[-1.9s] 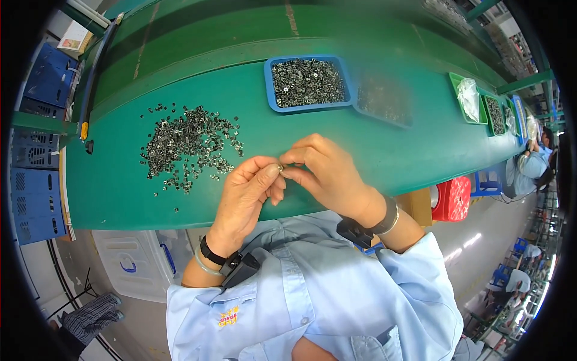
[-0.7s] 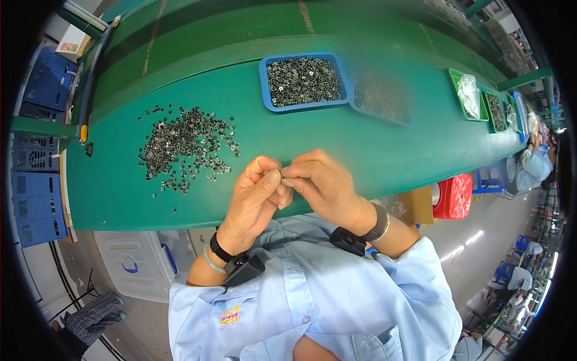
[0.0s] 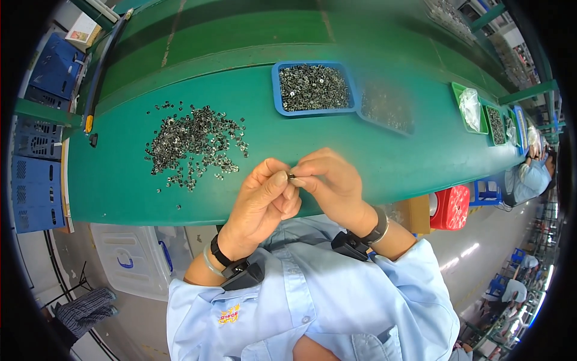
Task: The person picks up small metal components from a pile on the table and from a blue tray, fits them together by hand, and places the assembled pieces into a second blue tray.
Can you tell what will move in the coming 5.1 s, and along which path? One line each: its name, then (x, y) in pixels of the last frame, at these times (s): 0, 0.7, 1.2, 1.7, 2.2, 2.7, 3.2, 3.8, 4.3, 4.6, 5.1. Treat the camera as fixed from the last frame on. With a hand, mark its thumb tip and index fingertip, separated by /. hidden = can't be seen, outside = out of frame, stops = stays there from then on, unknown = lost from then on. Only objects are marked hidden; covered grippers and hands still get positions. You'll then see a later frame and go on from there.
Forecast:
small dark metal component: (290, 176) (293, 178) (294, 164) hidden hidden hidden hidden hidden hidden hidden hidden
small dark metal component: hidden hidden hidden hidden (262, 160) (280, 173) (281, 173) (286, 169) (287, 177) (290, 168) (289, 179)
left hand: (275, 172)/(286, 175) (282, 170)/(286, 180) (281, 164)/(286, 172) (258, 183)/(263, 187) (247, 169)/(257, 170) (267, 166)/(282, 173) (270, 166)/(282, 172) (277, 167)/(287, 171) (277, 170)/(283, 178) (280, 165)/(288, 172) (276, 172)/(287, 176)
right hand: (295, 182)/(297, 173) (295, 183)/(297, 176) (302, 160)/(302, 154) (273, 136)/(269, 128) (269, 164)/(267, 154) (285, 182)/(285, 169) (289, 178)/(288, 169) (290, 176)/(292, 168) (289, 184)/(292, 173) (295, 175)/(295, 167) (294, 184)/(293, 177)

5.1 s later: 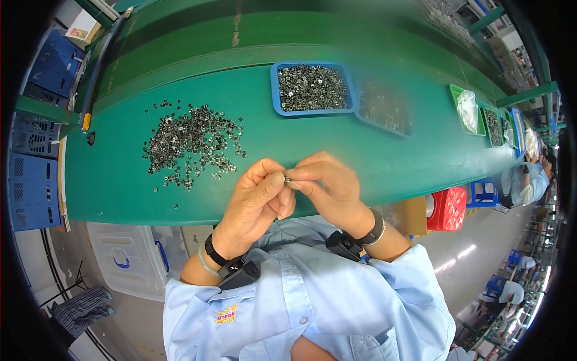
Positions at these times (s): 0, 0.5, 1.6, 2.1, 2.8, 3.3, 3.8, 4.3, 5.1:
small dark metal component: hidden hidden hidden hidden hidden (242, 133) (264, 167) (280, 164) (279, 165)
left hand: (274, 171)/(285, 176) (272, 172)/(283, 180) (272, 168)/(278, 177) (273, 165)/(279, 175) (268, 169)/(277, 172) (243, 176)/(254, 170) (252, 164)/(266, 163) (271, 163)/(282, 166) (269, 162)/(276, 169)
right hand: (292, 184)/(291, 177) (291, 183)/(289, 177) (288, 179)/(290, 173) (286, 178)/(288, 172) (304, 126)/(303, 119) (250, 136)/(246, 129) (272, 170)/(267, 160) (288, 168)/(287, 158) (283, 172)/(284, 161)

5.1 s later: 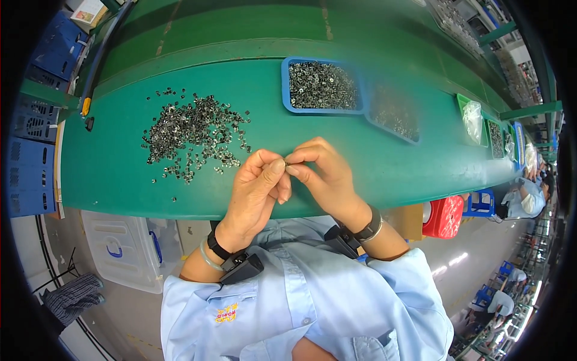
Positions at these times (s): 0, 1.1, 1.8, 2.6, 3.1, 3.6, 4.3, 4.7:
small dark metal component: (286, 163) (286, 174) (291, 177) hidden hidden hidden hidden hidden
small dark metal component: hidden hidden hidden (249, 113) (266, 160) (281, 164) (277, 167) (281, 172)
left hand: (277, 160)/(282, 167) (276, 167)/(280, 177) (280, 168)/(285, 177) (254, 167)/(262, 166) (255, 158)/(267, 159) (272, 165)/(283, 166) (267, 165)/(277, 169) (272, 166)/(277, 172)
right hand: (289, 171)/(291, 160) (288, 179)/(289, 172) (292, 180)/(295, 174) (260, 114)/(256, 107) (271, 166)/(269, 155) (286, 174)/(287, 158) (288, 172)/(288, 162) (286, 177)/(288, 168)

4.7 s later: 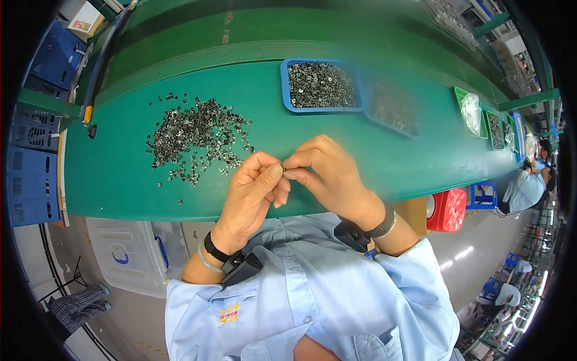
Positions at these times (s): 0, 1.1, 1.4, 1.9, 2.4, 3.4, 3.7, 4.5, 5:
small dark metal component: hidden hidden hidden hidden (253, 150) (277, 162) (273, 159) hidden hidden
left hand: (275, 165)/(280, 170) (275, 167)/(284, 173) (279, 163)/(286, 170) (263, 169)/(275, 178) (259, 180)/(268, 185) (266, 157)/(275, 167) (262, 154)/(274, 162) (253, 160)/(262, 152) (249, 159)/(259, 154)
right hand: (290, 175)/(291, 165) (292, 179)/(295, 172) (293, 178)/(296, 170) (316, 114)/(319, 106) (261, 153)/(261, 144) (286, 167)/(284, 157) (281, 161)/(280, 150) (289, 104)/(289, 96) (272, 145)/(269, 134)

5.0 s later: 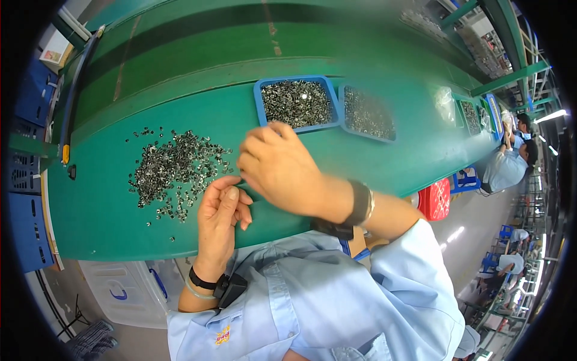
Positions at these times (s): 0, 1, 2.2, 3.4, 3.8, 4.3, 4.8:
small dark metal component: hidden (267, 182) (269, 195) (264, 191) (264, 191) (270, 196) (270, 199)
left hand: (234, 189)/(244, 183) (256, 181)/(271, 188) (258, 191)/(269, 196) (256, 191)/(265, 191) (258, 191)/(266, 188) (262, 198)/(264, 199) (258, 199)/(266, 202)
right hand: (255, 172)/(251, 161) (275, 189)/(276, 177) (276, 200)/(277, 191) (273, 194)/(267, 185) (273, 193)/(268, 186) (278, 200)/(272, 191) (277, 203)/(276, 195)

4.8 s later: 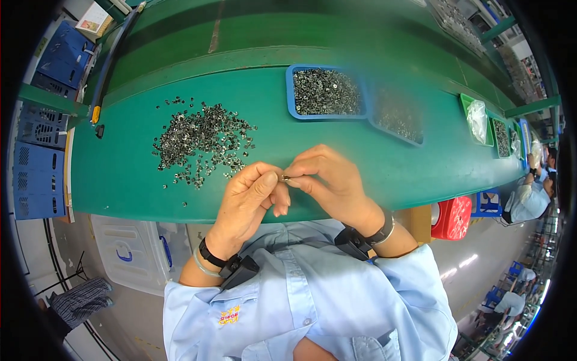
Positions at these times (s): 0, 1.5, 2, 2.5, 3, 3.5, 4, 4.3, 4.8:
small dark metal component: (285, 178) (282, 174) (282, 173) (280, 170) (284, 163) hidden hidden hidden hidden
small dark metal component: hidden hidden hidden hidden hidden (258, 127) (266, 161) (280, 167) (284, 170)
left hand: (273, 174)/(281, 180) (266, 164)/(279, 176) (270, 166)/(279, 172) (268, 168)/(279, 170) (273, 166)/(282, 164) (256, 179)/(265, 176) (257, 166)/(272, 160) (270, 169)/(285, 165) (276, 170)/(285, 170)
right hand: (292, 183)/(291, 174) (288, 181)/(288, 172) (286, 178)/(285, 170) (286, 176)/(286, 168) (291, 164)/(292, 156) (266, 130)/(263, 121) (273, 164)/(272, 153) (285, 175)/(284, 164) (289, 176)/(289, 165)

